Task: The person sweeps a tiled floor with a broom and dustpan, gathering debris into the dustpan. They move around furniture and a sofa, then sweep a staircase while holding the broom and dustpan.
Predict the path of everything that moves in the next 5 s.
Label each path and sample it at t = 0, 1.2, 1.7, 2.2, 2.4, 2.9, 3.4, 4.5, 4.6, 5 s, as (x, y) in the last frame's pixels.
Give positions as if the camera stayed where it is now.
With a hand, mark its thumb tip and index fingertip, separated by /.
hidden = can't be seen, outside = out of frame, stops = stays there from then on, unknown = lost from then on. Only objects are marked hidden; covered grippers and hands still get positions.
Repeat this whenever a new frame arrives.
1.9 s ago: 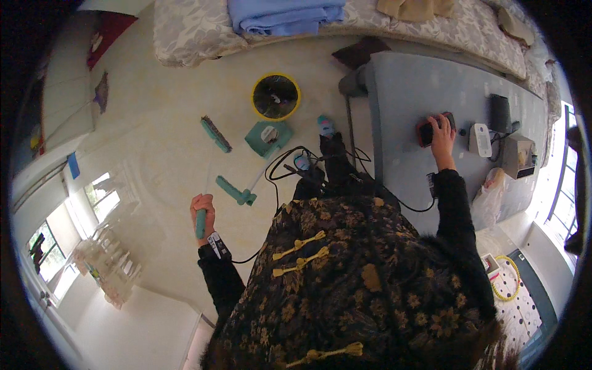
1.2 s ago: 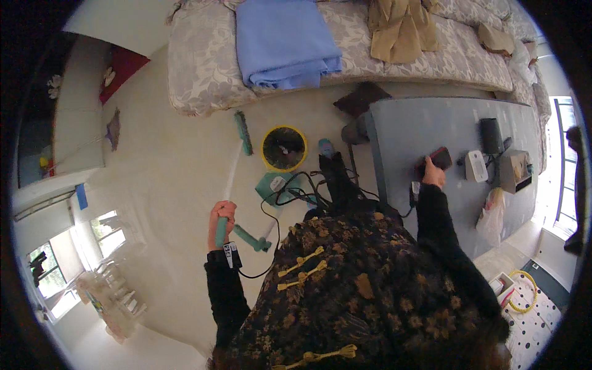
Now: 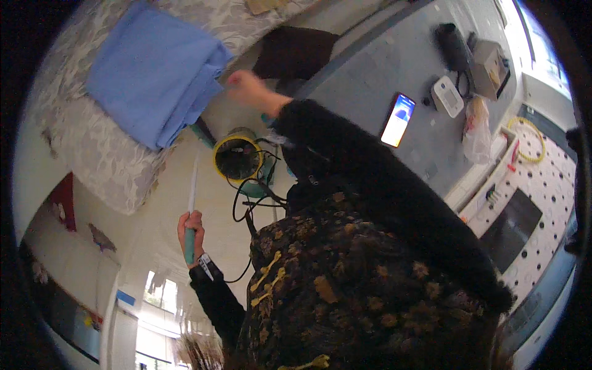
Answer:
teal and white broom: (194, 183) (181, 169) (179, 165) (182, 177) (185, 181) (191, 184) (189, 178) (188, 183) (190, 181) (197, 196)
dark brown cushion: (294, 53) (287, 53) (298, 43) (288, 51) (280, 51) (265, 53) (270, 51) (269, 58) (266, 59) outside
left hand: (187, 212)/(190, 217) (167, 219)/(178, 210) (168, 214)/(177, 205) (179, 205)/(185, 199) (183, 198)/(189, 195) (189, 211)/(196, 204) (187, 217)/(195, 208) (189, 200)/(193, 197) (191, 199)/(193, 200) (197, 224)/(203, 213)
right hand: (229, 96)/(230, 87) (289, 65)/(284, 71) (298, 65)/(305, 61) (305, 46)/(307, 47) (300, 33)/(306, 35) (286, 61)/(269, 52) (240, 74)/(243, 78) (266, 42)/(262, 50) (277, 37)/(272, 46) unknown

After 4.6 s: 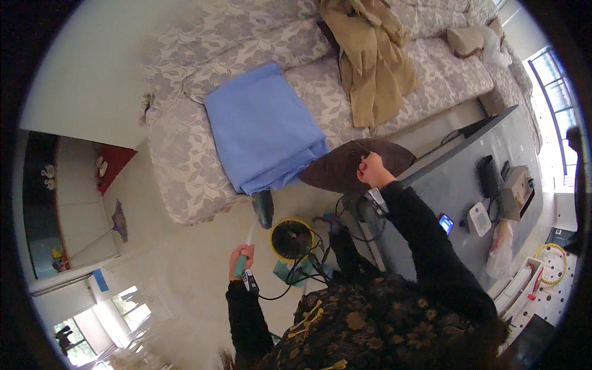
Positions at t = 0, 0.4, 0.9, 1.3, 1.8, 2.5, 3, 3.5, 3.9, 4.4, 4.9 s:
teal and white broom: (253, 231) (255, 244) (246, 300) (244, 344) (271, 353) (319, 350) (309, 342) (246, 345) (240, 339) (245, 334) (245, 361)
teal long-handled dustpan: (294, 273) (294, 273) (294, 273) (294, 273) (294, 273) (294, 273) (294, 273) (271, 227) (269, 227) (243, 225) (233, 231)
dark brown cushion: (356, 166) (319, 83) (182, 98) stops
left hand: (246, 245)/(246, 247) (241, 265)/(251, 260) (240, 330)/(249, 323) (250, 367)/(255, 358) (276, 366)/(278, 366) (319, 359)/(317, 356) (306, 353)/(307, 351) (248, 345)/(251, 346) (258, 346)/(259, 345) (255, 347)/(256, 345) (259, 363)/(260, 362)
right hand: (367, 152)/(363, 157) (330, 16)/(325, 23) (341, 90)/(324, 89) (412, 171)/(403, 157) (297, 222)/(287, 216) (216, 273)/(214, 268) (253, 298)/(254, 291) (230, 261)/(234, 256) (232, 284)/(234, 279) (220, 268)/(216, 265) (198, 269)/(196, 266)

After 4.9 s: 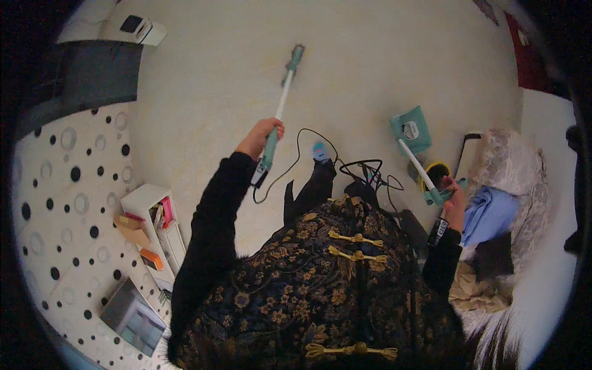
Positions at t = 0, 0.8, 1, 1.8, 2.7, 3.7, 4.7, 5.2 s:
teal and white broom: (284, 97) (270, 113) (274, 120) (297, 125) (279, 222) (302, 178) (354, 138) (316, 175)
teal long-handled dustpan: (410, 136) (397, 124) (394, 122) (409, 140) (395, 135) (405, 135) (419, 140) (421, 143)
left hand: (280, 123)/(283, 126) (258, 126)/(260, 131) (279, 141)/(281, 146) (277, 134)/(283, 135) (285, 231)/(283, 230) (299, 205)/(300, 205) (377, 164)/(377, 168) (327, 188)/(327, 194)
right hand: (449, 186)/(450, 180) (454, 182)/(458, 178) (456, 186)/(460, 180) (456, 187)/(458, 186) (455, 179)/(456, 174) (454, 184)/(456, 180) (474, 209)/(477, 206) (474, 214)/(477, 212)

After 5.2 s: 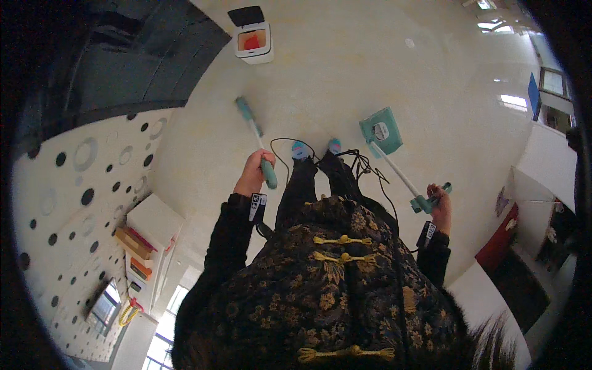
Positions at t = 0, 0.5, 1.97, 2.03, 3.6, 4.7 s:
teal and white broom: (256, 135) (300, 104) (290, 34) (282, 29) (329, 44) (224, 83)
teal long-handled dustpan: (381, 139) (387, 138) (401, 127) (399, 127) (392, 107) (347, 74)
left hand: (265, 148)/(265, 154) (334, 113)/(333, 106) (272, 41)/(273, 43) (265, 35)/(266, 37) (314, 53)/(318, 59) (210, 115)/(216, 115)
right hand: (436, 192)/(439, 191) (431, 182)/(434, 181) (448, 184)/(449, 183) (448, 184)/(449, 183) (444, 150)/(447, 150) (448, 114)/(450, 110)

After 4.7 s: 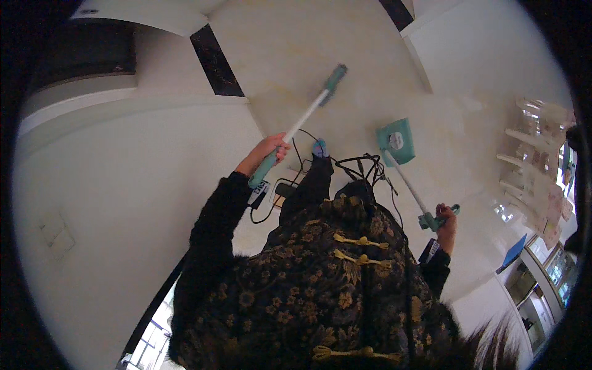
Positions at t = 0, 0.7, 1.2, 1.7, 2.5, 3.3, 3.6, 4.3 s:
teal and white broom: (305, 117) (249, 138) (349, 151) (244, 179) (291, 86) (143, 239) (156, 231) (211, 333)
teal long-handled dustpan: (395, 148) (396, 167) (389, 165) (388, 159) (369, 151) (275, 188) (235, 197) (239, 224)
left hand: (285, 142)/(288, 141) (238, 162)/(242, 164) (329, 169)/(339, 170) (225, 201)/(232, 201) (276, 104)/(279, 108) (158, 263)/(162, 267) (160, 252)/(163, 253) (240, 364)/(245, 352)
right hand: (443, 213)/(446, 210) (439, 206)/(441, 208) (435, 213)/(438, 211) (435, 205)/(439, 205) (439, 220)/(443, 216) (418, 251)/(421, 238) (401, 264)/(412, 258) (354, 227)/(359, 215)

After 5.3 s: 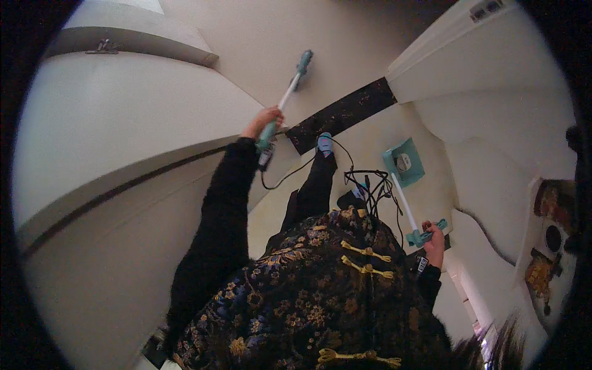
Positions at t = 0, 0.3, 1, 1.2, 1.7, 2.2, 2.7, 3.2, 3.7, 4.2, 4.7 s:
teal and white broom: (288, 94) (332, 111) (273, 105) (307, 109) (352, 77) (323, 51) (366, 25) (276, 44) (247, 12) (213, 69) (271, 198)
teal long-handled dustpan: (403, 168) (394, 167) (385, 159) (389, 156) (390, 151) (396, 146) (392, 128) (376, 117) (343, 80) (310, 47) (310, 61)
left hand: (280, 110)/(282, 113) (321, 129)/(322, 132) (270, 120)/(276, 128) (294, 131)/(300, 140) (320, 94)/(331, 98) (314, 74)/(314, 80) (347, 34)/(346, 36) (268, 72)/(271, 75) (226, 26)/(233, 24) (211, 107)/(215, 106) (292, 234)/(300, 235)
right hand: (429, 228)/(432, 225) (434, 223)/(435, 222) (427, 221)/(426, 218) (431, 219)/(427, 216) (424, 222)/(422, 220) (425, 212)/(422, 213) (425, 218)/(426, 214) (422, 200)/(423, 197) (416, 159)/(417, 158) (408, 86)/(409, 83) (415, 58)/(417, 59)

